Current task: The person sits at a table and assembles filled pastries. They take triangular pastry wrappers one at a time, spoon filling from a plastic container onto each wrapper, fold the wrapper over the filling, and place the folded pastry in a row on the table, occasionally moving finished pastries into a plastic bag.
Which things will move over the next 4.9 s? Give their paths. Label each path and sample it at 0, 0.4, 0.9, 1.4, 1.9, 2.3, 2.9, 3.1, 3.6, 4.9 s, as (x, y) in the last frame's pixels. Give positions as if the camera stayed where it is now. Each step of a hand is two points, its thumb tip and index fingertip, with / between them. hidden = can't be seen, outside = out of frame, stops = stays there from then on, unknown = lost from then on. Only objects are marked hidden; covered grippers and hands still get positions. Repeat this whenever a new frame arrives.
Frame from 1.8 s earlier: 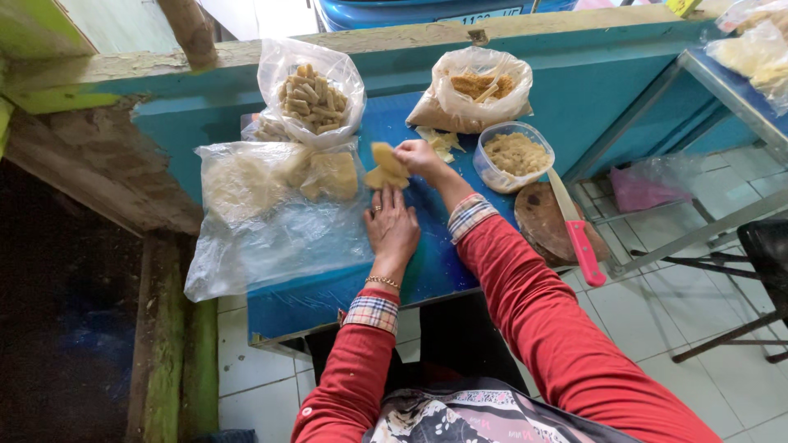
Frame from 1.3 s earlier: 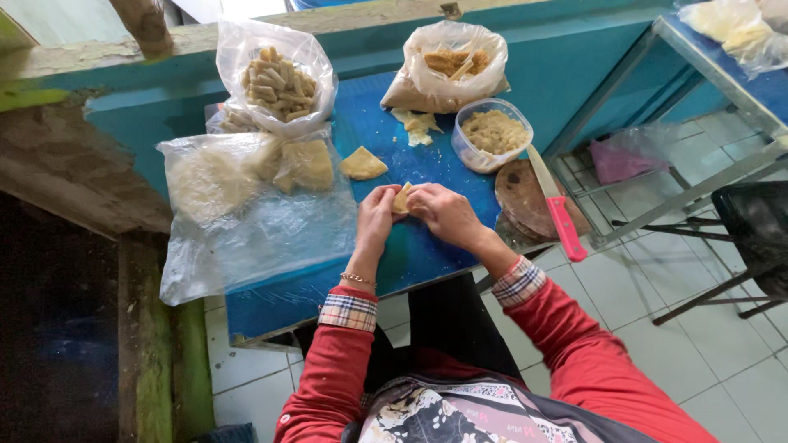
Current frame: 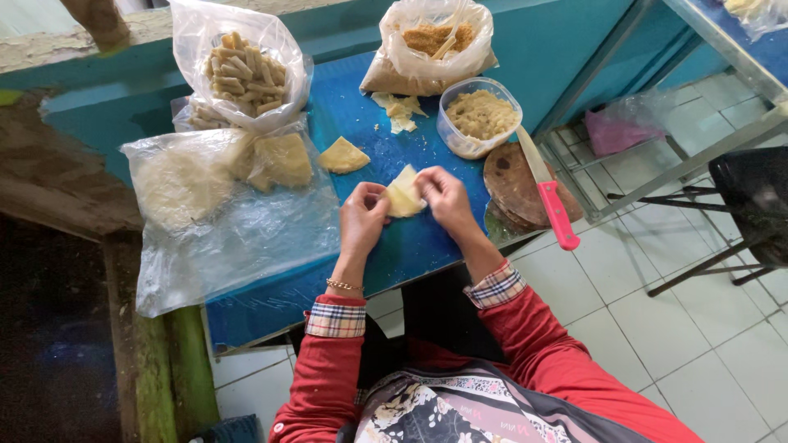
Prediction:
stack of triangular pastry wrappers: (403, 194) (381, 186) (384, 186) (398, 195) (375, 198) (385, 199) (402, 211) stops
thin triangular pastry wrapper: hidden (416, 197) (410, 223) stops
thin triangular pastry wrapper: hidden hidden hidden (404, 206) (425, 227) (414, 236) stops
thin triangular pastry wrapper: hidden hidden hidden hidden hidden hidden hidden hidden (410, 220) (430, 250)
left hand: (386, 194)/(385, 190) (365, 183)/(364, 178) (374, 177)/(383, 174) (383, 187)/(387, 173) (361, 178)/(365, 171) (370, 183)/(375, 176) (391, 195)/(398, 189) (403, 206)/(405, 189) (407, 209)/(407, 191) (411, 214)/(411, 194)
right hand: (421, 181)/(417, 181) (435, 206)/(436, 200) (386, 199)/(386, 178) (419, 186)/(408, 187) (429, 234)/(430, 226) (417, 254)/(424, 231) (423, 219)/(426, 212) (408, 216)/(411, 207) (430, 204)/(424, 201) (418, 222)/(423, 209)

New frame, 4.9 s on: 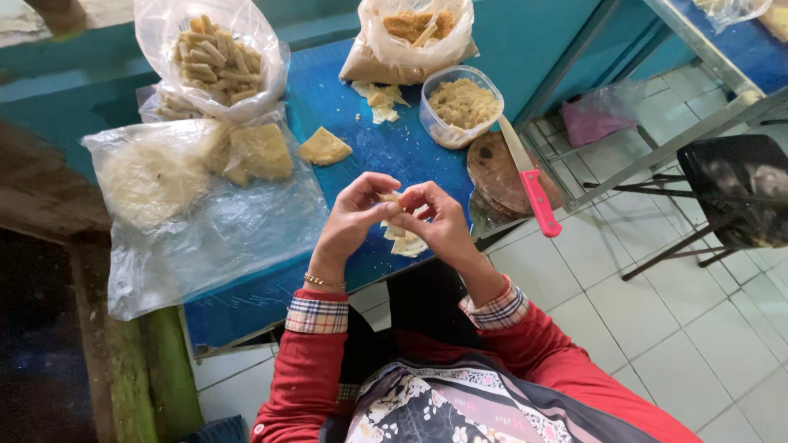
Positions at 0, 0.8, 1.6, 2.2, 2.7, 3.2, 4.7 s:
stack of triangular pastry wrappers: (389, 198) (382, 199) (340, 194) stops
left hand: (395, 206)/(395, 185) (377, 187)/(375, 179) (387, 227)/(387, 215) (405, 260)/(407, 242) stops
right hand: (402, 214)/(407, 201) (410, 192)/(407, 180) (458, 141)/(456, 128) (435, 225)/(402, 215) (426, 185)/(382, 183) (442, 214)/(397, 217) (436, 86)/(425, 71)

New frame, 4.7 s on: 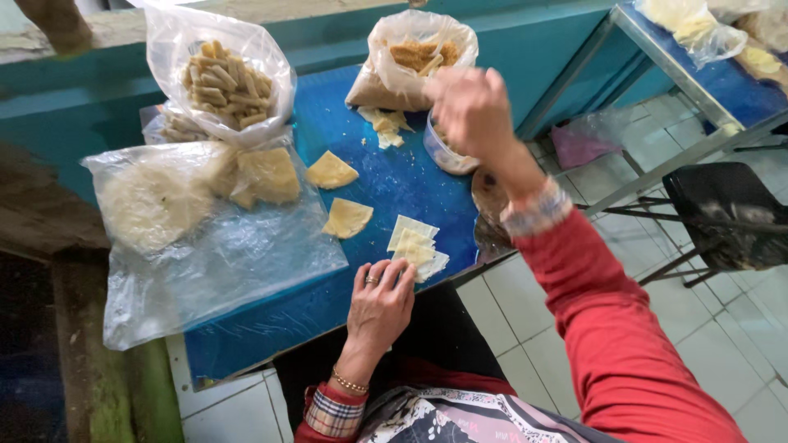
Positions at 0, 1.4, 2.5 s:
small pale spoon: (431, 64) (433, 61) (438, 194)
right hand: (439, 112)/(428, 98) (455, 54)/(453, 60) (463, 174)/(460, 175)

